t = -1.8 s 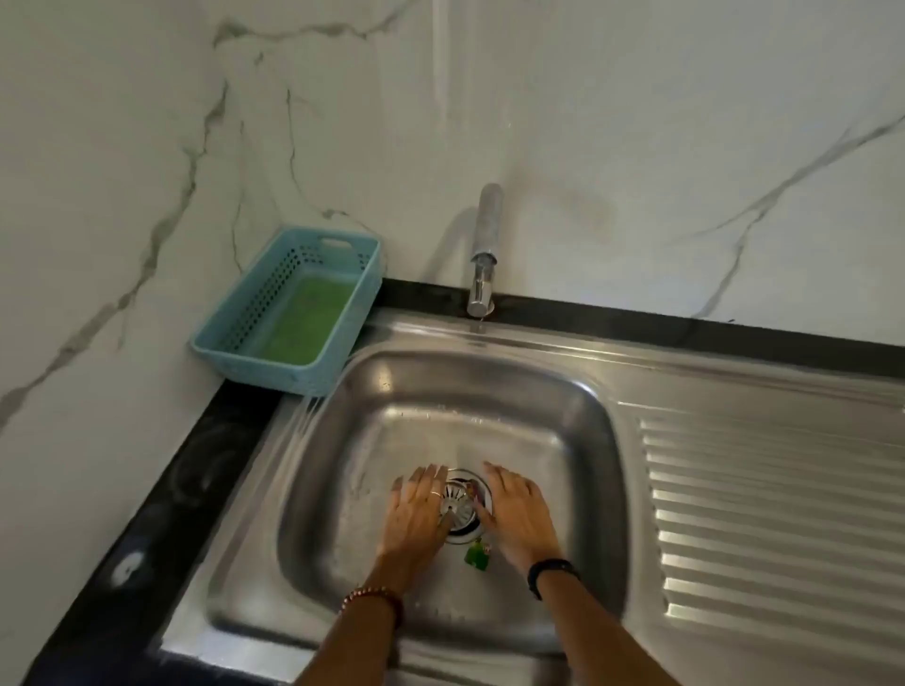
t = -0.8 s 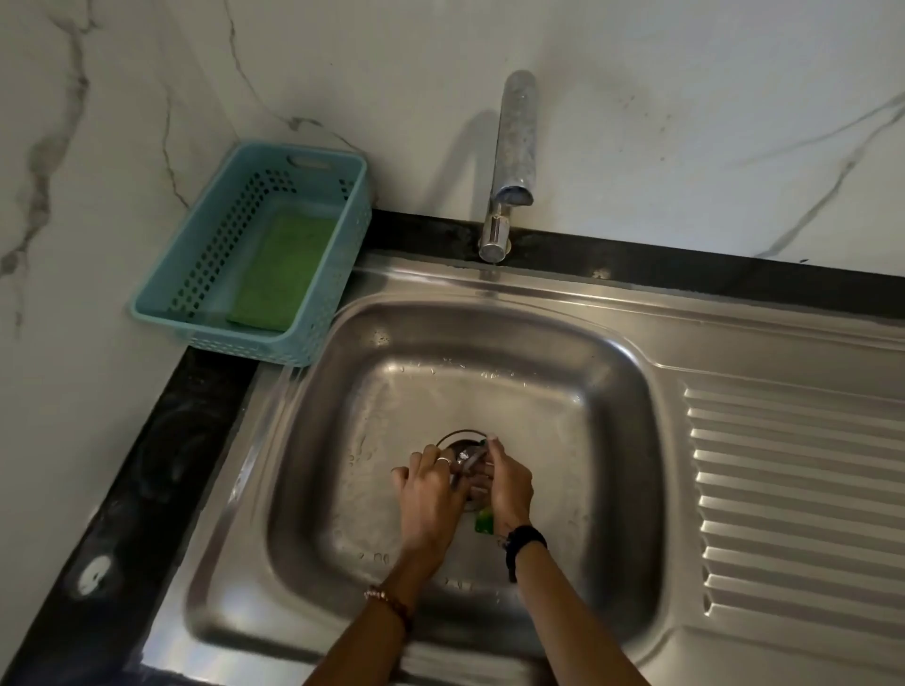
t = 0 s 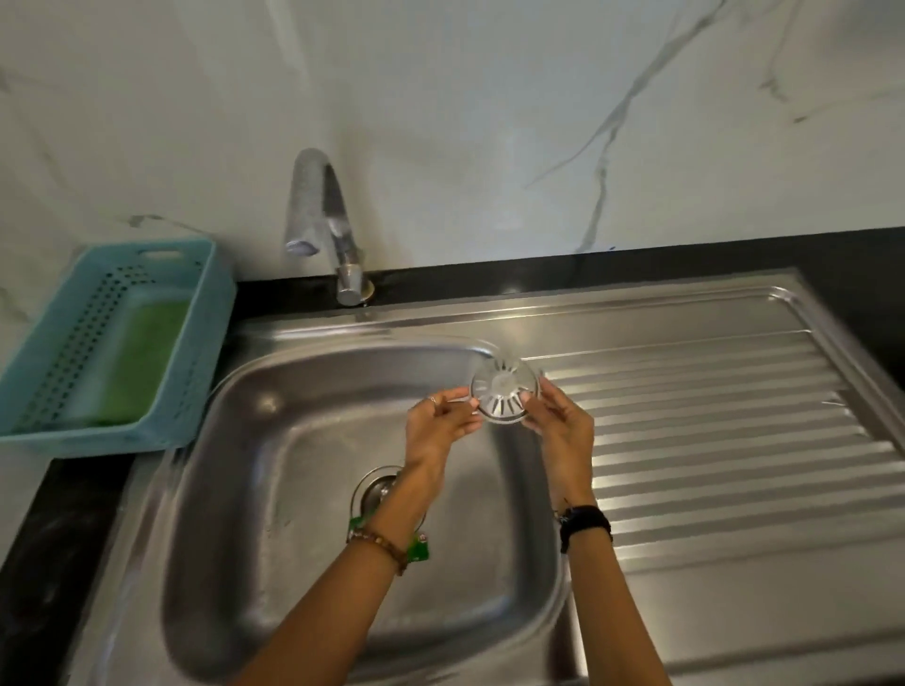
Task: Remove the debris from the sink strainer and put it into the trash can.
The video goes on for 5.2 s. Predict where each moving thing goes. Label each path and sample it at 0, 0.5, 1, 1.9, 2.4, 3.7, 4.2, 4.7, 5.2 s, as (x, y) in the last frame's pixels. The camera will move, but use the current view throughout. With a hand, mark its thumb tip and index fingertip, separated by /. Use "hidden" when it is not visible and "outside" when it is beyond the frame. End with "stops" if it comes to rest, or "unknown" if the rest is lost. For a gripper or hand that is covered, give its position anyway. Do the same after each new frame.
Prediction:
round metal sink strainer: (505, 388) (485, 433) (466, 528) stops
green and white wrapper scraps: (416, 547) (416, 547) (416, 547) (526, 478) (566, 477) (365, 617) stops
crumpled silver foil wrappers: (378, 494) (378, 494) (378, 494) (378, 494) (378, 494) (378, 494) (378, 494) (378, 494) outside
left hand: (474, 404)/(470, 393) (464, 445)/(462, 440) (427, 497)/(430, 497) (510, 492)/(509, 493) (548, 502)/(543, 504) (418, 519)/(415, 544) outside outside outside
right hand: (524, 397)/(529, 377) (505, 433)/(512, 427) (452, 476)/(447, 478) (543, 492)/(555, 487) (574, 487)/(588, 487) (440, 514)/(430, 518) outside outside outside

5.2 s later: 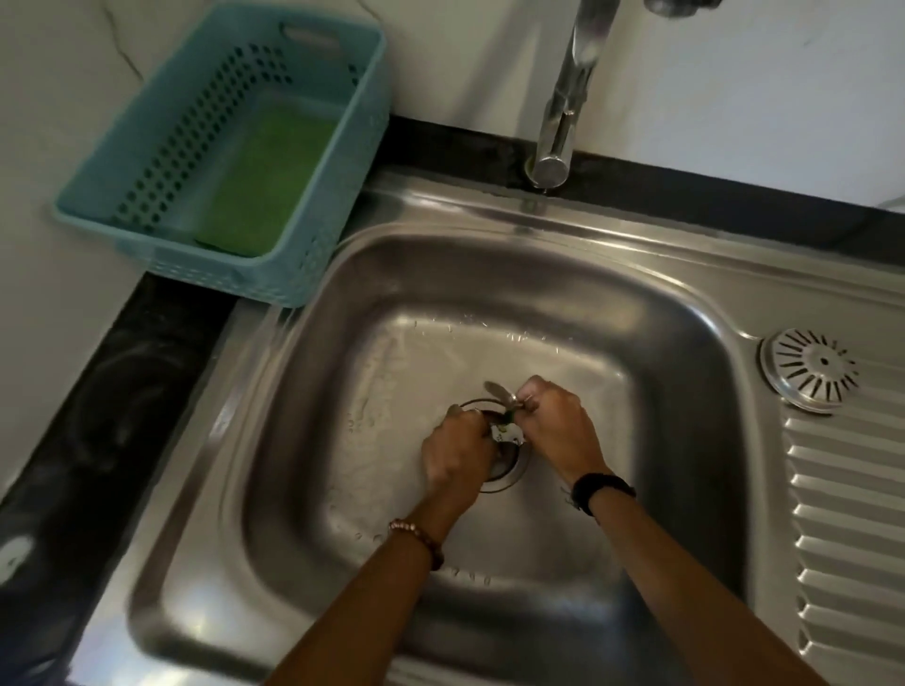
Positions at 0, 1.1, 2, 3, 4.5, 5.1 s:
crumpled silver foil wrappers: (505, 421) hidden outside stops

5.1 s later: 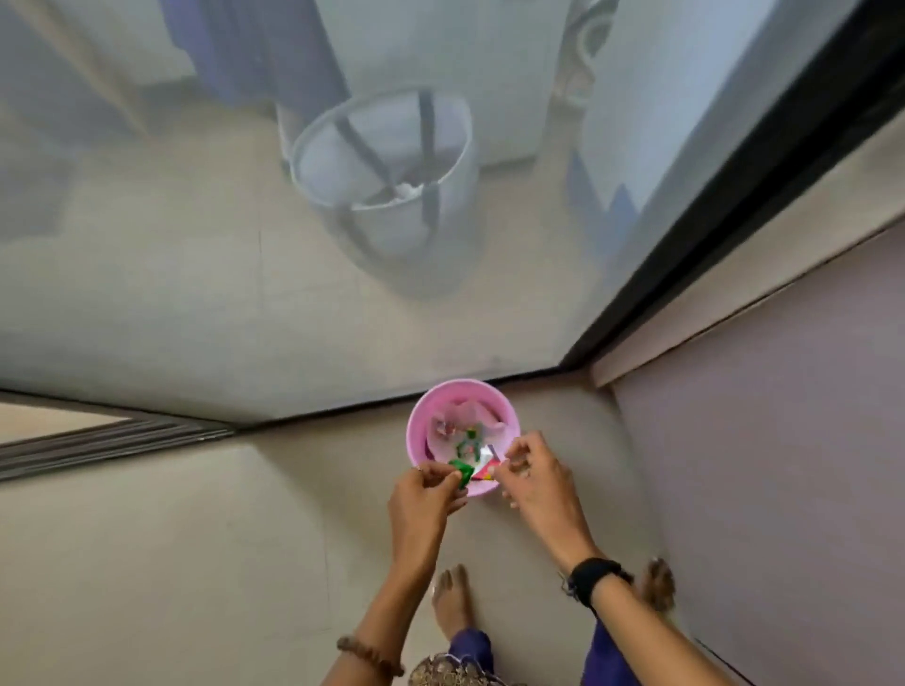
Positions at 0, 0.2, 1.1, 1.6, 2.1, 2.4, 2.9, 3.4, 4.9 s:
green and pink-white wrapper pieces: (477, 468) (515, 394) hidden hidden hidden hidden hidden hidden hidden
small pink wrapper scrap: hidden hidden hidden (413, 607) outside outside outside (401, 443) hidden
left hand: (457, 478)/(463, 480) (496, 405)/(502, 405) (520, 322)/(515, 360) (366, 584)/(356, 561) outside outside outside (394, 450)/(398, 451) outside
right hand: (488, 464)/(502, 461) (533, 396)/(529, 394) (527, 340)/(532, 343) (406, 541)/(411, 553) outside outside outside (406, 426)/(402, 435) outside

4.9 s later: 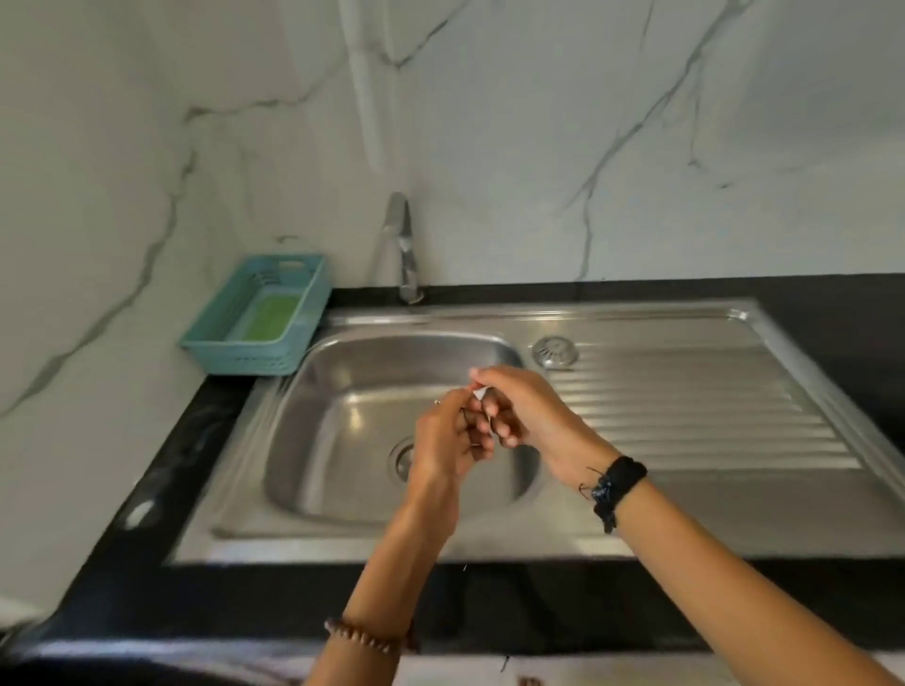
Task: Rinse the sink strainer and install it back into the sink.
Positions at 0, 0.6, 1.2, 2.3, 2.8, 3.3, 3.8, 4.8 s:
round metal sink strainer: (554, 352) (446, 509) (440, 491) outside outside outside outside outside
left hand: (472, 388)/(500, 413) (424, 546)/(430, 543) (431, 486)/(436, 483) outside outside outside outside outside
right hand: (468, 372)/(478, 403) (439, 521)/(447, 495) (422, 470)/(438, 423) outside outside outside outside outside

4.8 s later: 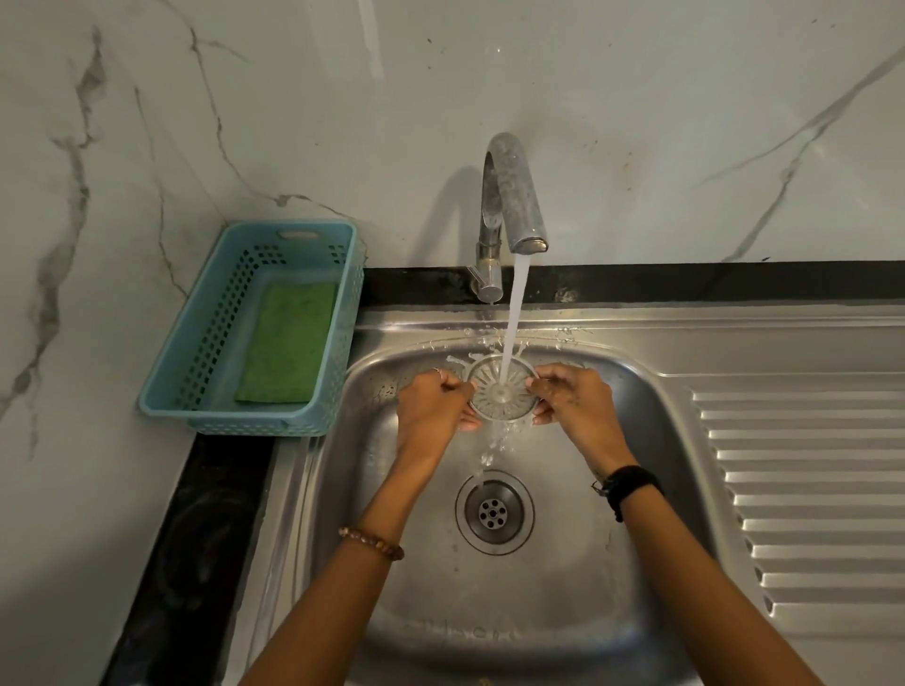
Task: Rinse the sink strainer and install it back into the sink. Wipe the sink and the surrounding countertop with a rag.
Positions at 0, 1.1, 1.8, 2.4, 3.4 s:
round metal sink strainer: (502, 388) (499, 424) (500, 469) (491, 470) outside
green cleaning rag: (288, 341) (288, 341) (288, 341) (288, 341) (459, 453)
teal plastic basket: (257, 328) (257, 328) (257, 328) (257, 328) (452, 440)
left hand: (469, 388)/(475, 395) (475, 425)/(479, 410) (458, 524)/(461, 451) (454, 494)/(470, 461) (439, 477)/(432, 477)
right hand: (529, 381)/(520, 379) (502, 420)/(506, 412) (522, 464)/(530, 458) (514, 477)/(513, 462) (472, 438)/(468, 436)

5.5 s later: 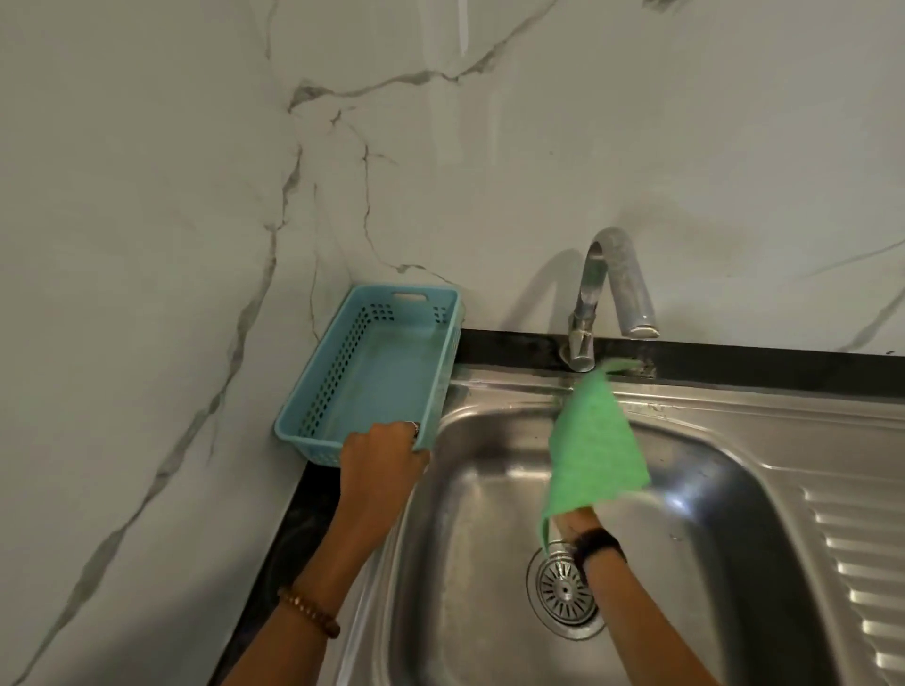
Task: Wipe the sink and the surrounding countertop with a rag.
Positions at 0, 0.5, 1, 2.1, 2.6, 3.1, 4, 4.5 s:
green cleaning rag: hidden (543, 367) (579, 324) (559, 366) (612, 401) (486, 402) (535, 398) (709, 451)
teal plastic basket: (373, 373) (424, 308) (480, 208) (359, 347) stops
left hand: (426, 440)/(412, 446) (475, 391)/(453, 405) (537, 328)/(511, 317) (530, 405)/(534, 341) (427, 403)/(433, 353) (446, 429)/(440, 405) (489, 436)/(487, 419) (522, 439)/(531, 397)

